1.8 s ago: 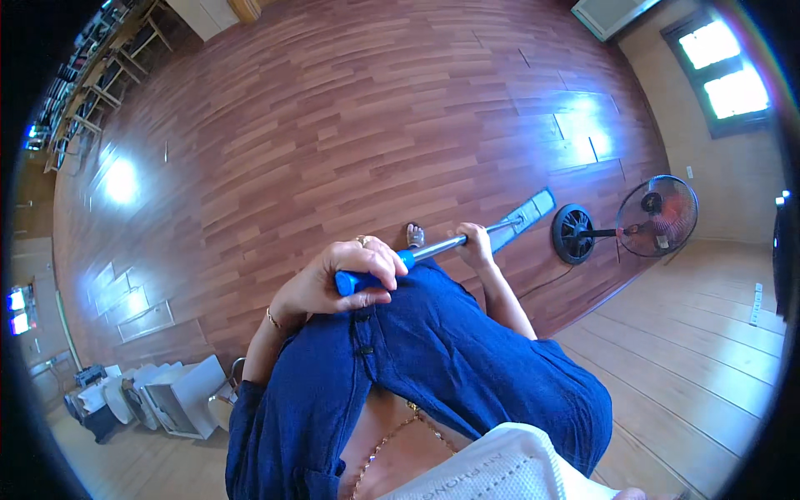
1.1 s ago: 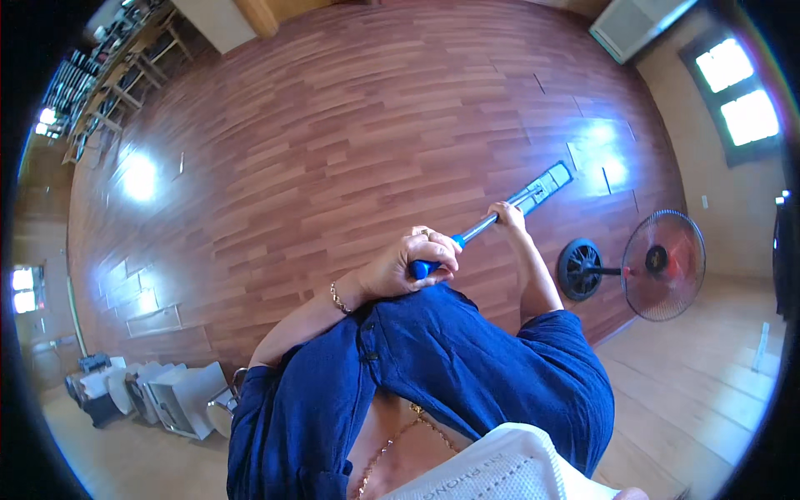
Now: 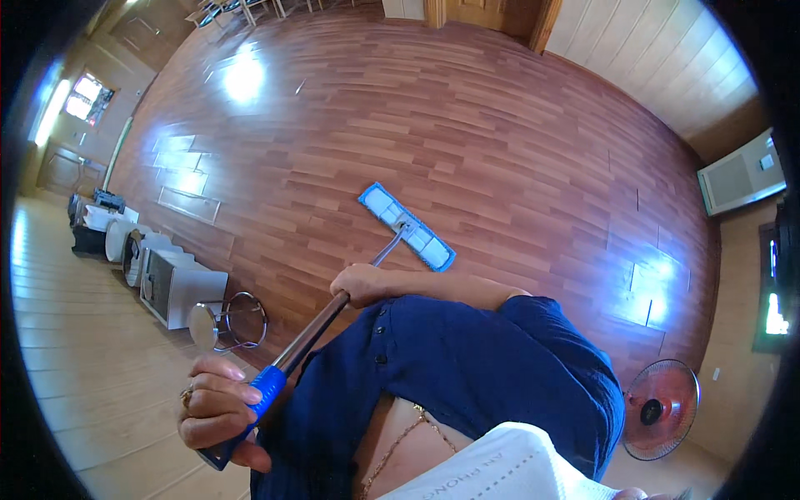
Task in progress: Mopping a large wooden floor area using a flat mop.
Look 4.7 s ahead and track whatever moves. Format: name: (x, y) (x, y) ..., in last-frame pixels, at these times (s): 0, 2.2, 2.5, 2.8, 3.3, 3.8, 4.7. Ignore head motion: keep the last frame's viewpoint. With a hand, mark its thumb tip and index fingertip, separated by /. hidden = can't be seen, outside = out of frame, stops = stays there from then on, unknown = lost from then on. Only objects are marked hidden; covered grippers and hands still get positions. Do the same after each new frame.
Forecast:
blue flat mop with metal handle: (341, 299) (436, 257) (379, 247) (348, 228) (312, 201) (297, 157) (298, 134)
left hand: (271, 468)/(238, 424) (424, 395)/(403, 383) (415, 387)/(395, 365) (391, 321)/(372, 308) (340, 246)/(324, 244) (323, 158)/(313, 159) (310, 150)/(305, 132)
right hand: (346, 306)/(346, 300) (422, 273)/(412, 260) (371, 275)/(362, 255) (351, 251)/(355, 242) (323, 218)/(325, 213) (307, 182)/(307, 177) (303, 156)/(310, 149)

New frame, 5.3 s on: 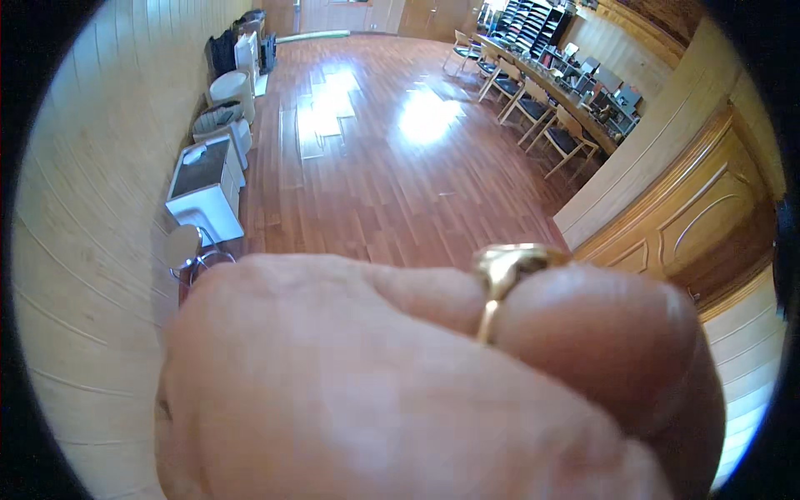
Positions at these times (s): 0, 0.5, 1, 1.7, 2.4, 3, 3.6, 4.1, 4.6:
blue flat mop with metal handle: (442, 291) (462, 289) (425, 294) (429, 290) (376, 354) (357, 385) (509, 439) outside outside
left hand: outside outside outside (449, 370)/(469, 327) (326, 394)/(325, 391) (249, 397)/(252, 392) (496, 470)/(507, 450) (565, 493)/(554, 499) outside
right hand: (458, 363)/(461, 363) (445, 355)/(451, 355) (428, 331)/(434, 332) (430, 272)/(427, 279) (361, 347)/(367, 343) (355, 372)/(356, 371) (476, 415)/(477, 420) (520, 484)/(517, 493) (523, 493)/(522, 499)

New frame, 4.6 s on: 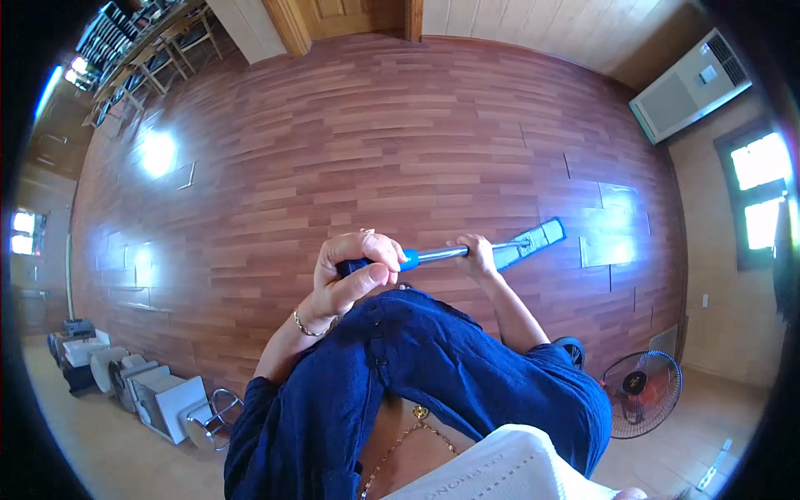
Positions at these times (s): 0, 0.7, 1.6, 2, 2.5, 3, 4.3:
blue flat mop with metal handle: (458, 251) (336, 255) (305, 304) (386, 225) (450, 230) (377, 215) (181, 252)
left hand: (384, 271)/(389, 279) (314, 361)/(310, 354) (362, 453)/(343, 446) (373, 318)/(366, 313) (406, 284)/(411, 282) (283, 296)/(283, 294) (136, 274)/(127, 283)
right hand: (450, 246)/(462, 249) (340, 256)/(353, 241) (314, 307)/(321, 294) (373, 224)/(387, 219) (442, 220)/(454, 221) (382, 228)/(396, 228) (223, 268)/(220, 266)

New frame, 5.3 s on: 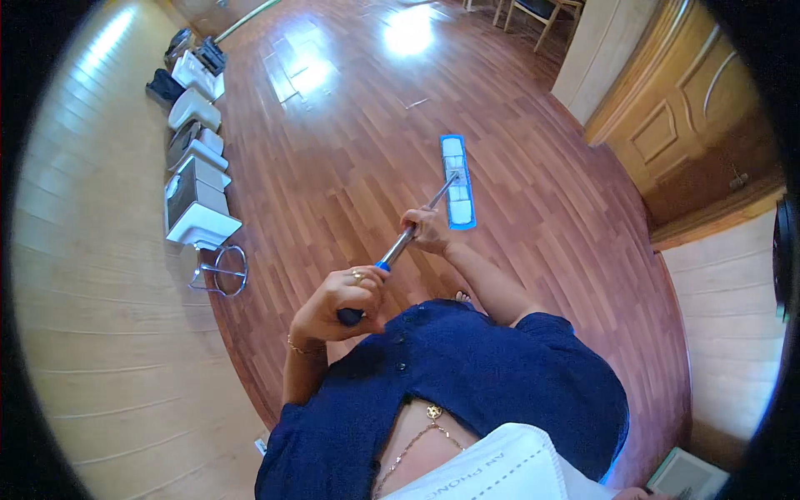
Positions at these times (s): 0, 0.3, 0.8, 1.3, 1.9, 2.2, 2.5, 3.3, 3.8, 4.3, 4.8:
blue flat mop with metal handle: (409, 232) (391, 270) (419, 302) (530, 356) (580, 415) (591, 426) (605, 409) (625, 343) (656, 351) (664, 375) (684, 351)
left hand: (387, 331)/(368, 319) (311, 395)/(307, 376) (278, 387)/(286, 377) (462, 409)/(463, 392) (572, 426)/(577, 421) (583, 445)/(592, 448) (585, 450)/(594, 452) (631, 454)/(655, 423) (660, 369)/(670, 363) (677, 367)/(682, 367) (694, 355)/(702, 352)
right hand: (405, 233)/(409, 227) (397, 265)/(405, 259) (418, 294)/(420, 294) (514, 334)/(519, 338) (562, 396)/(563, 398) (575, 405)/(575, 409) (585, 381)/(588, 388) (576, 318)/(579, 316) (625, 345)/(630, 345) (641, 369)/(642, 375) (659, 342)/(661, 349)

